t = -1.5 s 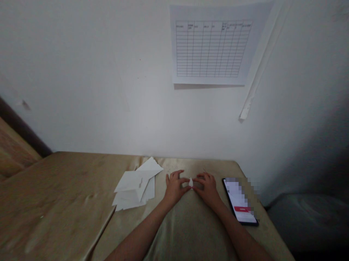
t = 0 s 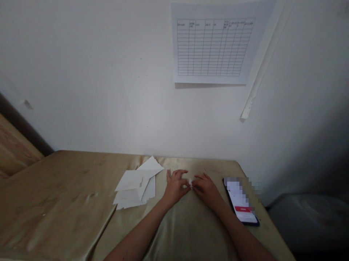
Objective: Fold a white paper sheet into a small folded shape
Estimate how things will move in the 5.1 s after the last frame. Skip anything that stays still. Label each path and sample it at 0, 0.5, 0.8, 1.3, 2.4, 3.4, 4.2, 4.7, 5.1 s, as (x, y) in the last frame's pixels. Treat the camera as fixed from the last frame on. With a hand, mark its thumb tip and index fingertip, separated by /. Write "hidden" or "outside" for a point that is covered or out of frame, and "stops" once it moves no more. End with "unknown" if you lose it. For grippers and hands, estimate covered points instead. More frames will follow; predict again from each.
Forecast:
left hand: (190, 190)/(190, 188) (189, 190)/(190, 189) (189, 189)/(190, 188) (188, 191)/(190, 190) (190, 191)/(190, 189) (187, 185)/(187, 178) (190, 187)/(190, 185) (189, 189)/(191, 181) (190, 188)/(191, 180)

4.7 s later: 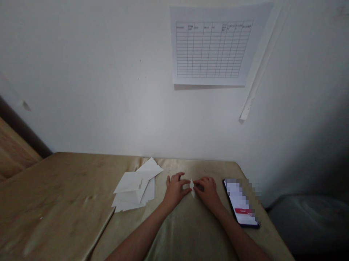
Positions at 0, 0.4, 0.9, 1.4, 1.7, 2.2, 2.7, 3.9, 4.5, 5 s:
left hand: (189, 190)/(191, 183) (189, 190)/(191, 182) (189, 189)/(190, 184) (190, 190)/(192, 190) (190, 191)/(193, 191) (190, 191)/(193, 192) (190, 192)/(193, 190) (190, 192)/(191, 190) stops
right hand: (195, 187)/(193, 184) (196, 188)/(194, 184) (196, 187)/(194, 184) (197, 188)/(193, 188) (196, 190)/(192, 189) (195, 191)/(192, 189) (195, 191)/(190, 190) (194, 190)/(193, 189) (194, 190)/(194, 188) (195, 190)/(194, 183)

